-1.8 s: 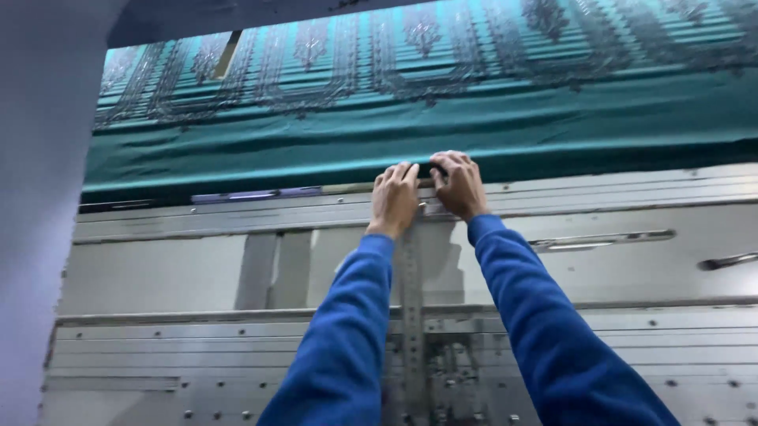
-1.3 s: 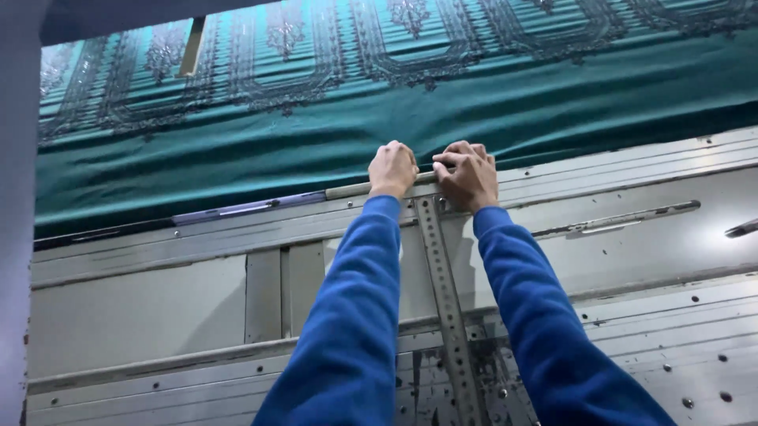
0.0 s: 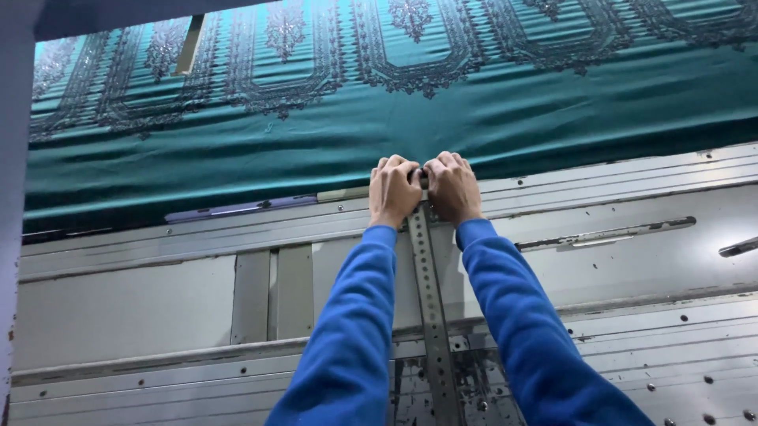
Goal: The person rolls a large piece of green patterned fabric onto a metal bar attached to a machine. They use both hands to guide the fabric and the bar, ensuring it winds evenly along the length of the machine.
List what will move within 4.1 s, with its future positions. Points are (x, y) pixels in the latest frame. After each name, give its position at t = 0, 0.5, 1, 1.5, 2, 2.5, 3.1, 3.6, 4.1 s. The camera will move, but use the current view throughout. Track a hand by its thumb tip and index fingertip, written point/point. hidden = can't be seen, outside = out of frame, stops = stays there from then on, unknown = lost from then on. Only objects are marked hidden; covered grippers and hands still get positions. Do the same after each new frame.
cream fabric clamp strip: (399, 187) (398, 188) (396, 186) (398, 184) (400, 188) (473, 235) (522, 232) stops
left hand: (421, 171)/(417, 171) (420, 169)/(415, 174) (414, 161)/(414, 158) (415, 166)/(413, 175) (398, 196)/(396, 178) (468, 246)/(474, 233) (476, 263)/(482, 252) (460, 270)/(458, 251) (282, 243)/(275, 216)
right hand: (424, 167)/(427, 170) (424, 169)/(432, 172) (420, 159)/(428, 163) (423, 156)/(433, 168) (418, 162)/(429, 171) (487, 204)/(499, 210) (495, 233)/(491, 208) (478, 235)/(486, 208) (309, 233)/(302, 215)

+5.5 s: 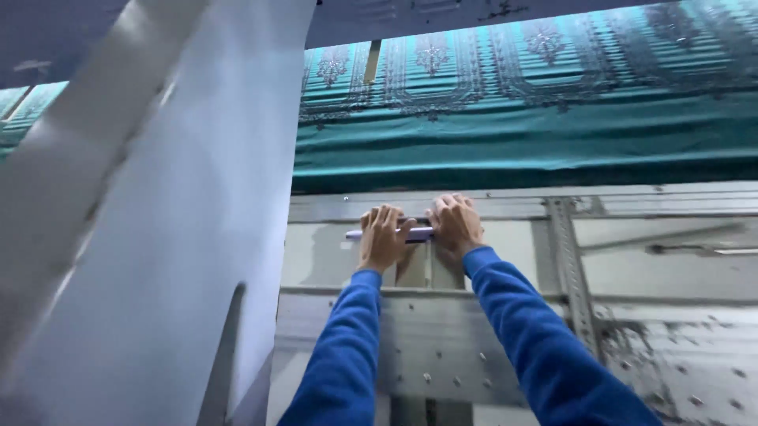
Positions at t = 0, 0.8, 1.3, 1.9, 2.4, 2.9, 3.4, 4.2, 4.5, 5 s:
purple fabric clamp strip: (409, 234) (432, 301) (432, 301) (432, 301) (432, 301) hidden hidden hidden hidden hidden
black fabric clamp strip: hidden hidden hidden hidden hidden hidden hidden (400, 205) (400, 205) outside
left hand: (417, 221)/(401, 217) outside outside outside outside outside outside (385, 247)/(393, 217) (661, 257)/(674, 229) outside
right hand: (428, 210)/(435, 204) outside outside outside outside outside outside (394, 224)/(421, 201) (674, 247)/(690, 224) outside

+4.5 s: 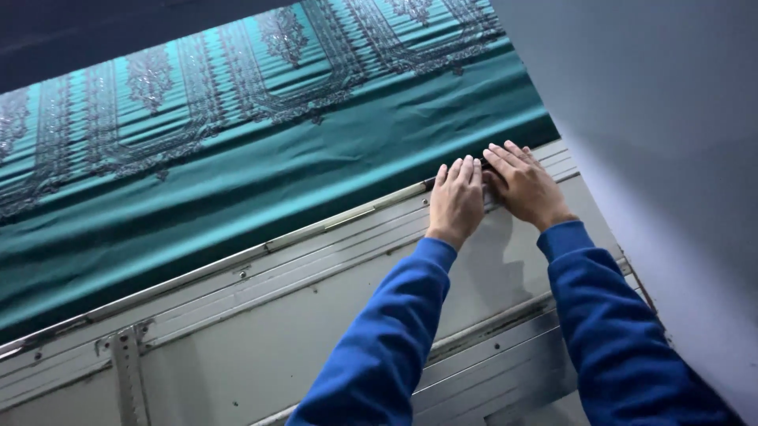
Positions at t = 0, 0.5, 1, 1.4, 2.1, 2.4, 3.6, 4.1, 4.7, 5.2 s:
black fabric clamp strip: (483, 163) (624, 92) (670, 45) (680, 27) (658, 34) (659, 35) (684, 56) (687, 70) stops
white fabric clamp strip: (346, 217) (346, 217) (346, 217) (346, 217) (346, 217) (346, 217) (346, 217) (596, 65) stops
left hand: (482, 188)/(478, 161) (628, 98)/(615, 93) (674, 48)/(661, 48) (684, 28)/(670, 31) (657, 32)/(649, 34) (658, 29)/(649, 35) (686, 44)/(673, 37) (605, 61)/(589, 65) (608, 56)/(592, 68) (604, 55)/(589, 68)
right hand: (485, 175)/(485, 154) (634, 92)/(626, 82) (676, 41)/(672, 37) (687, 21)/(684, 18) (660, 28)/(654, 29) (661, 27)/(655, 29) (659, 34)/(656, 35) (606, 61)/(604, 56) stops

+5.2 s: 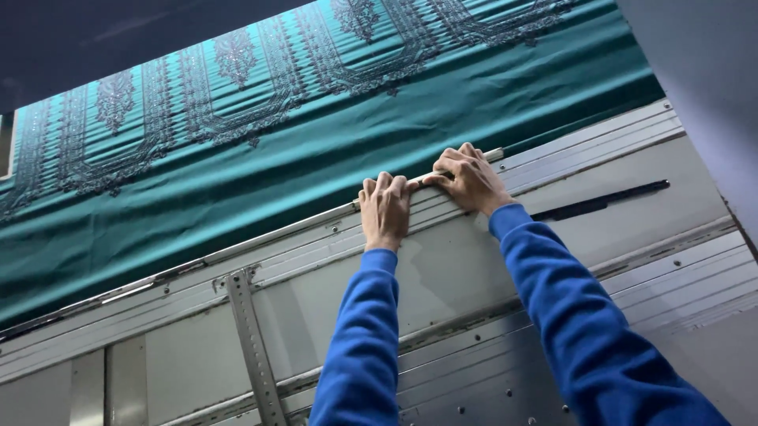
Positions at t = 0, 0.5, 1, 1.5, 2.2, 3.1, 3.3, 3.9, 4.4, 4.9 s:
white fabric clamp strip: (428, 179) (428, 180) (492, 241) stops
gray fabric clamp strip: (280, 233) (280, 233) (280, 233) (280, 233) (286, 228) (287, 227) (289, 228) (285, 230) (279, 230) (297, 230)
left hand: (418, 183)/(402, 192) (417, 190)/(403, 194) (290, 240)/(284, 221) (279, 240)/(271, 219) (293, 208)/(289, 211) (292, 212)/(288, 205) (293, 209)/(293, 207) (292, 211)/(289, 215) (279, 208)/(270, 208) (302, 236)/(290, 228)
right hand: (424, 182)/(436, 177) (411, 162)/(443, 184) (301, 238)/(307, 214) (292, 231)/(300, 206) (298, 225)/(308, 209) (302, 200)/(305, 202) (299, 202)/(305, 205) (298, 206)/(303, 209) (291, 206)/(300, 209) (298, 199)/(316, 211)

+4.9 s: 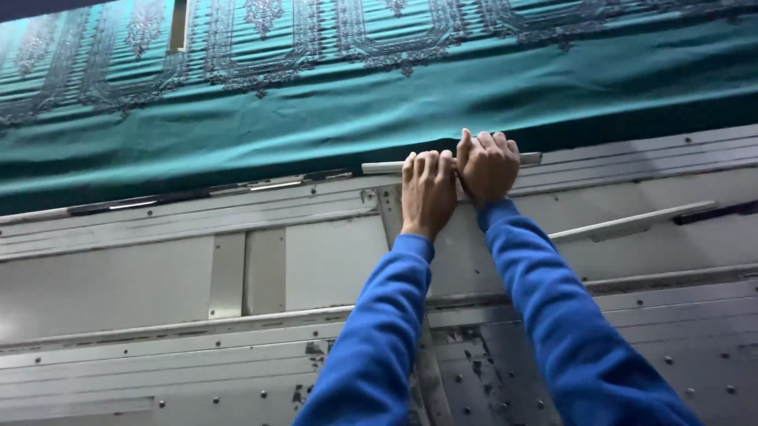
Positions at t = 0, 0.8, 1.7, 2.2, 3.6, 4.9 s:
gray fabric clamp strip: (452, 163) (509, 237) (509, 237) (509, 237) hidden hidden
shiny metal clamp strip: (280, 183) (280, 183) (291, 177) (295, 177) (355, 276) (355, 276)
left hand: (453, 171)/(449, 159) (379, 211)/(368, 187) (279, 182)/(274, 178) (276, 181)/(270, 180) (152, 202)/(151, 190) (159, 198)/(158, 193)
right hand: (464, 132)/(471, 150) (383, 206)/(380, 182) (282, 184)/(305, 174) (282, 182)/(305, 173) (155, 211)/(171, 193) (175, 196)/(188, 187)

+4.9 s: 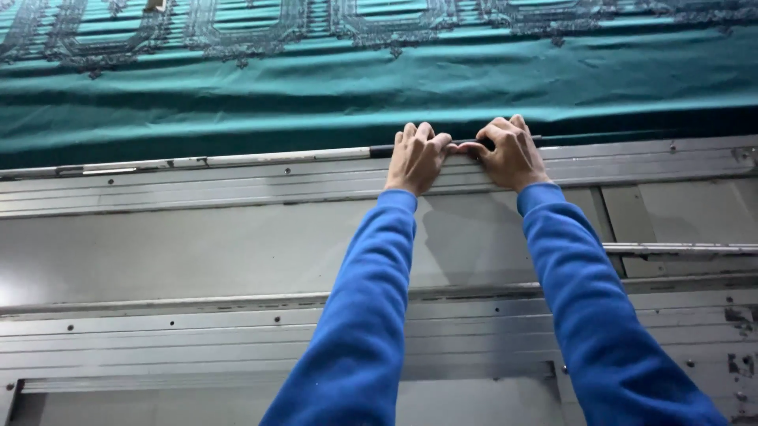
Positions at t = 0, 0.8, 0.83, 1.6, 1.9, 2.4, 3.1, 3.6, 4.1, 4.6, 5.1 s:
black fabric clamp strip: (456, 146) (506, 178) (510, 189) (499, 239) (499, 239) (499, 239) (499, 239) hidden hidden hidden hidden
white fabric clamp strip: (289, 156) (289, 156) (289, 156) (290, 151) (288, 153) (282, 145) (297, 249) stops
worn white clamp strip: (133, 166) (133, 166) (133, 166) (133, 166) (133, 166) (133, 166) (133, 166) (143, 158) (140, 160) (141, 161) (136, 189)
left hand: (455, 148)/(446, 143) (384, 165)/(371, 146) (372, 165)/(361, 147) (282, 163)/(282, 143) (285, 153)/(284, 151) (277, 142)/(269, 145) (177, 193)/(169, 165) (135, 168)/(137, 153) (130, 162)/(132, 159) (129, 158)/(131, 161) (122, 201)/(114, 191)
right hand: (467, 147)/(478, 139) (509, 150)/(530, 173) (506, 152)/(527, 175) (296, 156)/(317, 149) (290, 156)/(317, 152) (290, 140)/(320, 145) (204, 179)/(212, 174) (143, 168)/(157, 154) (131, 165)/(157, 159) (125, 162)/(160, 160) (136, 158)/(165, 175)

